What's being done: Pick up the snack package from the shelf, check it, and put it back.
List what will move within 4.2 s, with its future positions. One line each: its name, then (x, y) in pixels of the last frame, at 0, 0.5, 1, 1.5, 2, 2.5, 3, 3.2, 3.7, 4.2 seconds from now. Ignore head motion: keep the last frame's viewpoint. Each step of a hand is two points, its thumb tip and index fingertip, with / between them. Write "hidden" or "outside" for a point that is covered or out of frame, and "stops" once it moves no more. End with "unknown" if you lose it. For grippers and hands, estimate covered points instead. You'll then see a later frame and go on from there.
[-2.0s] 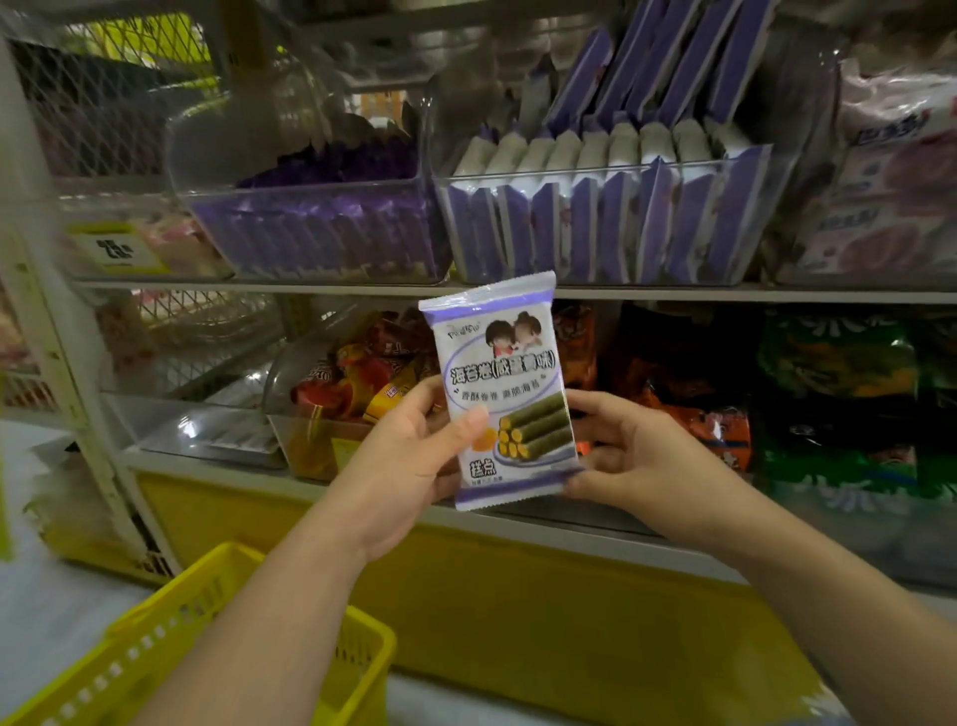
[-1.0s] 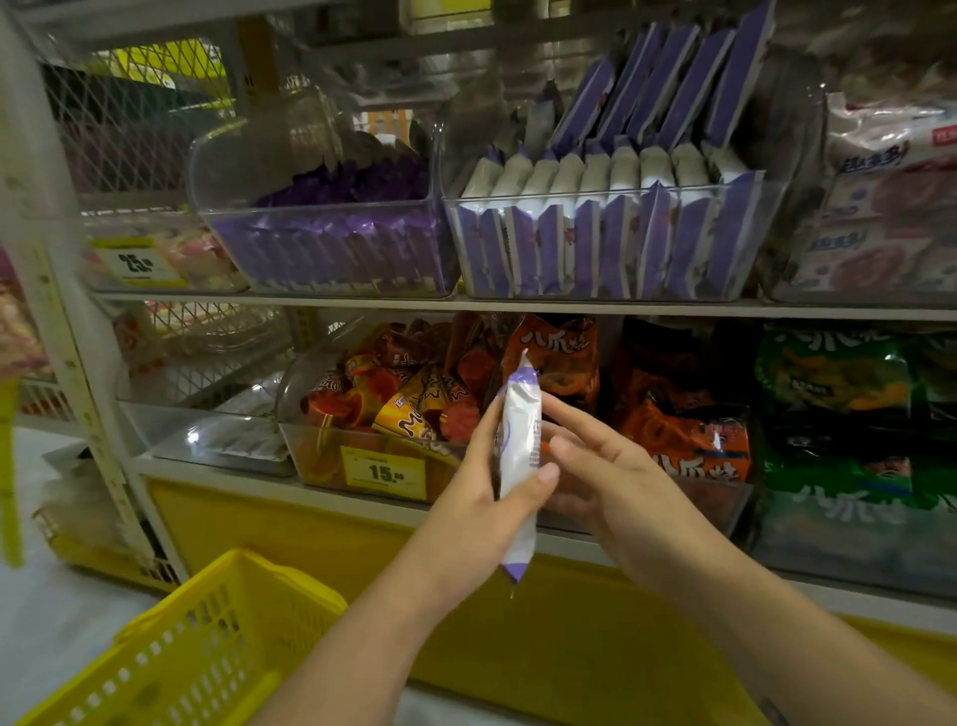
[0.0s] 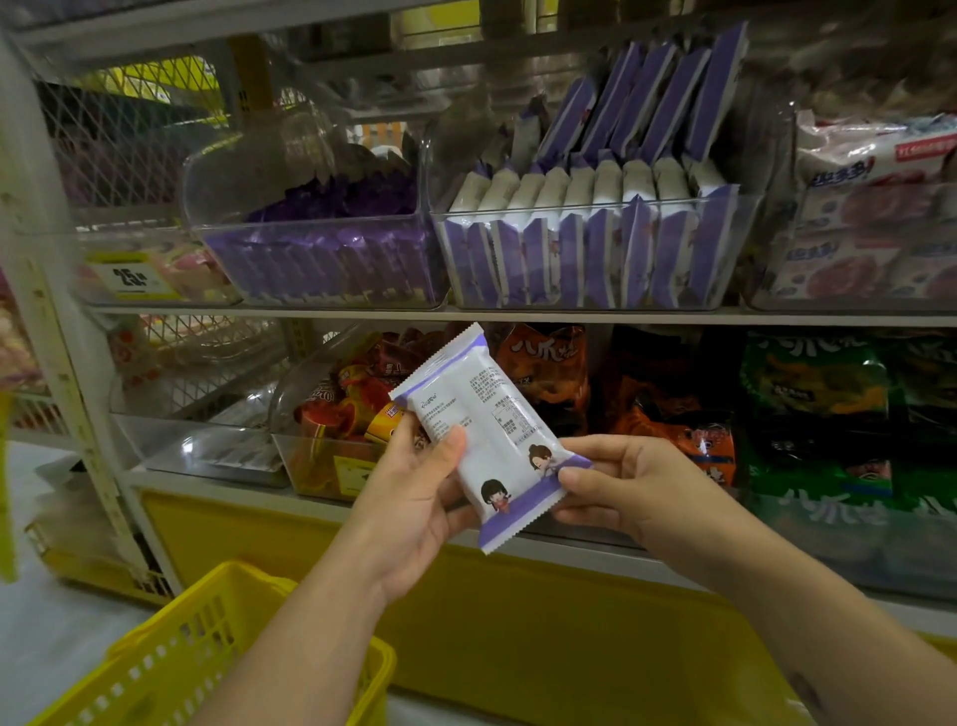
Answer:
white and purple seaweed roll packet: (487, 437) (486, 431) (464, 422) (464, 430) (486, 329) (479, 96) (494, 123) (502, 136) hidden hidden
white and purple seaweed roll packet: (567, 123) (567, 123) (567, 123) (567, 123) (567, 123) (567, 123) (567, 123) (567, 123) (562, 120) (562, 52)
left hand: (469, 435)/(467, 398) (487, 448)/(460, 395) (464, 462)/(425, 387) (426, 424)/(458, 412) (500, 394)/(453, 281) (484, 105)/(486, 20) (498, 104)/(497, 73) (509, 119)/(516, 90) (487, 162)/(493, 163) (487, 88)/(509, 69)
right hand: (560, 477)/(536, 456) (529, 474)/(520, 453) (509, 499)/(496, 469) (522, 495)/(505, 474) (518, 410)/(520, 313) (564, 129)/(541, 114) (570, 102)/(550, 84) (566, 111)/(544, 86) (562, 104)/(541, 83) (585, 87)/(568, 48)

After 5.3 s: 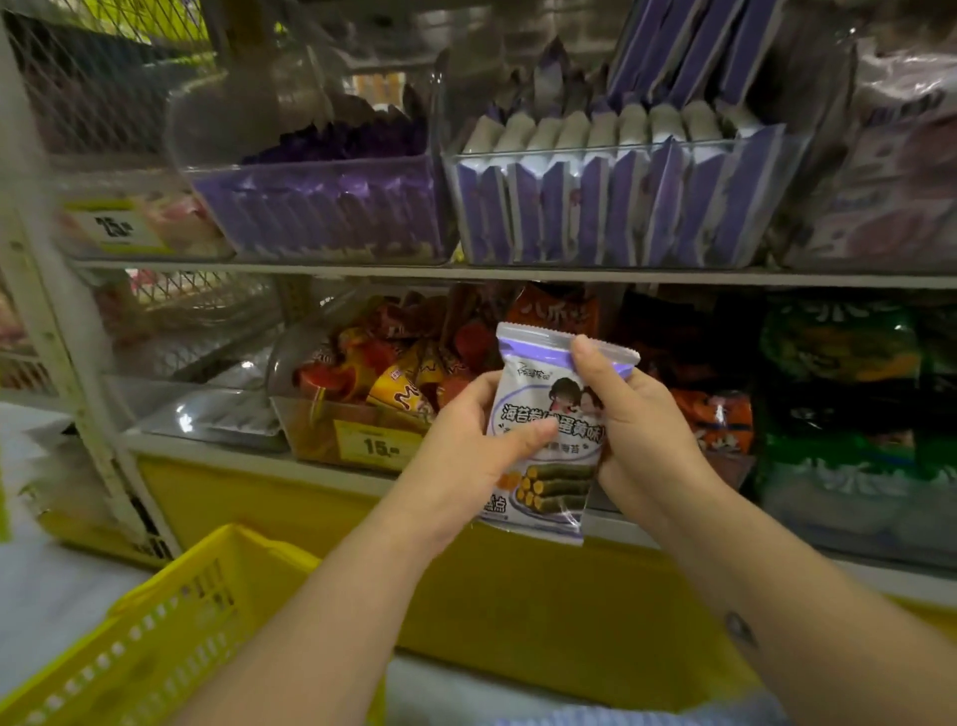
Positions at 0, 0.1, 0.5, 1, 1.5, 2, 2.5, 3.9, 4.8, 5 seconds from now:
white and purple seaweed roll packet: (553, 434) (557, 439) (534, 468) (517, 473) (564, 404) (570, 404) (565, 397) (515, 401) (465, 382) (466, 382)
left hand: (556, 425)/(544, 384) (564, 413)/(546, 379) (494, 382)/(504, 393) (466, 375)/(483, 392) (536, 455)/(542, 416) (532, 487)/(540, 393) (516, 456)/(506, 359) (501, 409)/(500, 355) (441, 375)/(442, 351) (445, 374)/(442, 347)
right hand: (572, 348)/(535, 359) (576, 349)/(538, 366) (566, 368)/(519, 390) (555, 378)/(511, 401) (579, 376)/(528, 389) (590, 376)/(540, 397) (604, 380)/(545, 392) (545, 421)/(545, 352) (528, 433)/(535, 388) (543, 417)/(542, 391)

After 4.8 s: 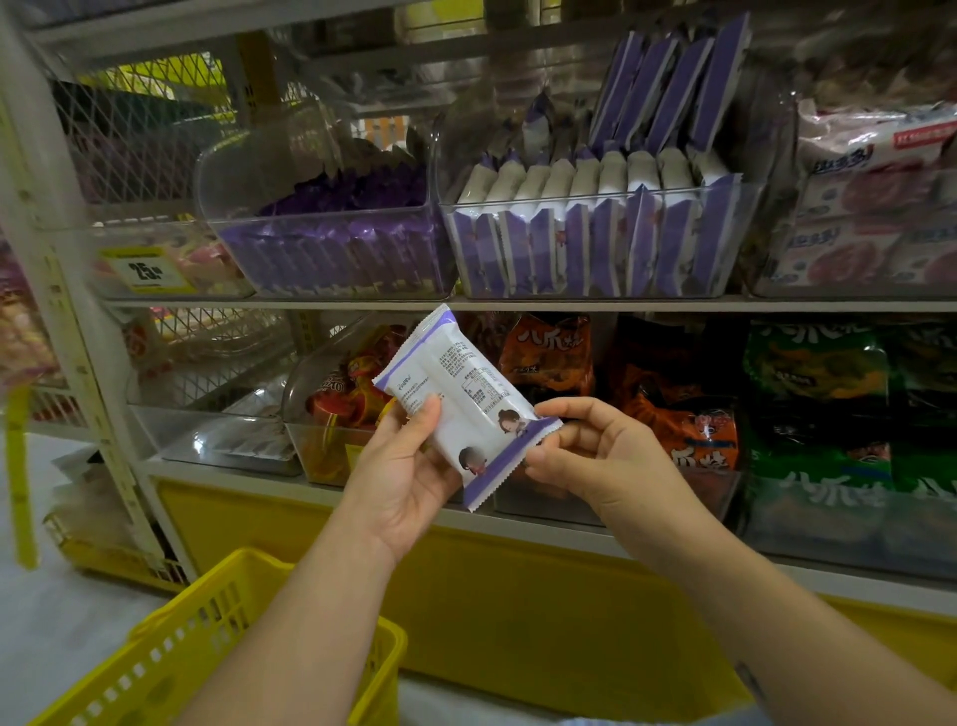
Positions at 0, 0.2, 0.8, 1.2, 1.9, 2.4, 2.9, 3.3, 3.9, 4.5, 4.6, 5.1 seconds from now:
white and purple seaweed roll packet: (465, 407) (466, 407) (489, 404) (473, 396) (533, 4) (498, 106) (487, 99) (489, 101) (525, 95) (493, 110) (492, 101) (522, 96)
left hand: (443, 401)/(444, 379) (446, 401)/(445, 375) (510, 417)/(451, 372) (463, 389)/(439, 356) (549, 60)/outside (491, 107)/(498, 47) (473, 105)/(498, 33) (467, 110)/(481, 40) (522, 101)/(557, 29) (497, 95)/(498, 64) (501, 118)/(506, 81) (517, 113)/(529, 61)
right hand: (522, 453)/(528, 411) (535, 438)/(535, 414) (535, 443)/(511, 451) (491, 470)/(493, 374) (524, 48)/outside (478, 80)/(484, 67) (481, 124)/(467, 80) (493, 135)/(465, 72) (580, 125)/(575, 122) (586, 117)/(597, 121) (581, 126)/(591, 122) (563, 123)/(561, 138)

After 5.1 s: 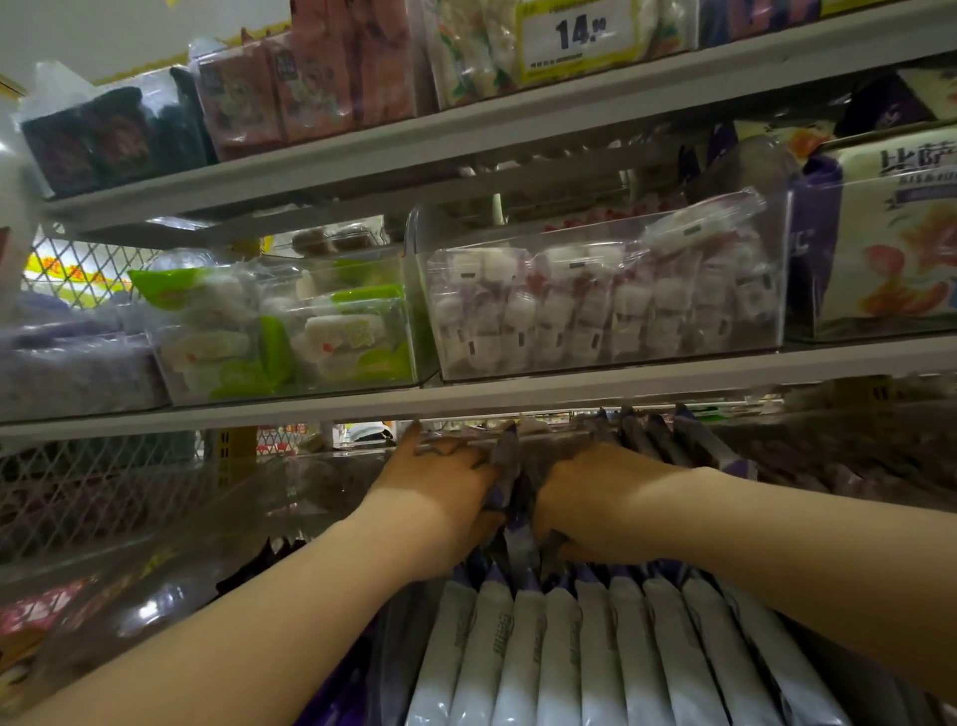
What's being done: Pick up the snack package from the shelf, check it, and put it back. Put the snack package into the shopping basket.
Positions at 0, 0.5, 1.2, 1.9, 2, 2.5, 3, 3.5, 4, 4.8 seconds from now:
white and purple seaweed roll packet: (501, 476) (468, 473) (504, 471) (498, 513) stops
white and purple seaweed roll packet: hidden hidden (576, 485) (655, 645) (665, 686) hidden outside outside outside outside
left hand: (497, 508)/(506, 448) (474, 534)/(531, 495) (498, 527)/(545, 479) (558, 604)/(570, 628) (603, 680)/(604, 662) unknown
right hand: (554, 533)/(553, 544) (549, 547)/(545, 565) (590, 453)/(573, 452) (718, 552)/(729, 560) (741, 624)/(755, 635) unknown

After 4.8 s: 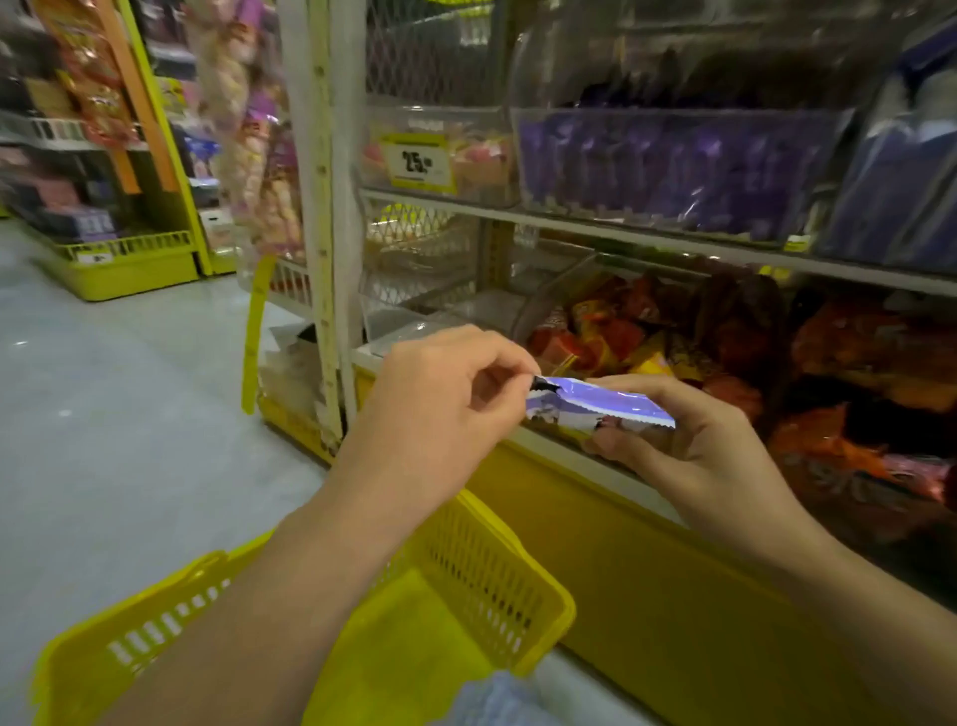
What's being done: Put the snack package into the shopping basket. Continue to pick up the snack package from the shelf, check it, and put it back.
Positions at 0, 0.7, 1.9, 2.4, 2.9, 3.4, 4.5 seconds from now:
white and purple seaweed roll packet: (595, 407) (405, 594) hidden hidden hidden hidden hidden
left hand: (514, 383)/(538, 381) (379, 600)/(382, 607) (810, 161)/(860, 150) outside outside outside outside
right hand: (600, 434)/(583, 392) (521, 565)/(503, 538) outside outside outside outside outside

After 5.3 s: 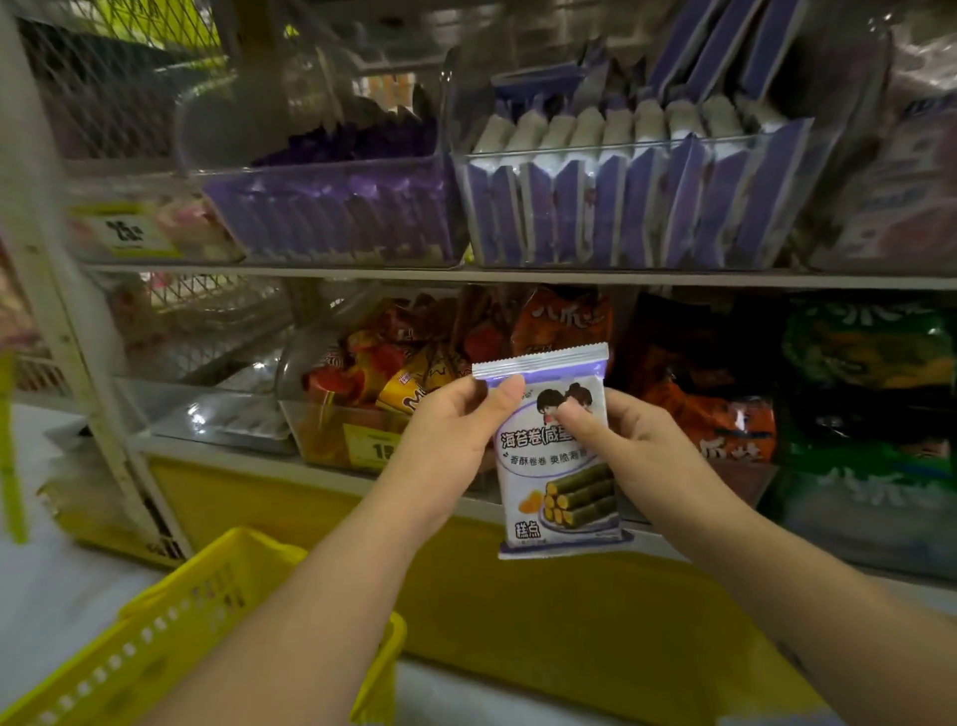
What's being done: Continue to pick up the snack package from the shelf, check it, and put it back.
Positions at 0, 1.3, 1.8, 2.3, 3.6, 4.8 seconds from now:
white and purple seaweed roll packet: (553, 452) (565, 480) (588, 385) (600, 377) (542, 413) (508, 385)
left hand: (528, 381)/(541, 393) (488, 386)/(529, 405) (542, 469)/(546, 403) (543, 431)/(552, 360) (506, 390)/(518, 346) (493, 350)/(464, 317)
right hand: (563, 402)/(539, 404) (577, 416)/(543, 445) (596, 399)/(566, 415) (599, 408)/(573, 397) (544, 428)/(575, 299) (587, 405)/(579, 397)

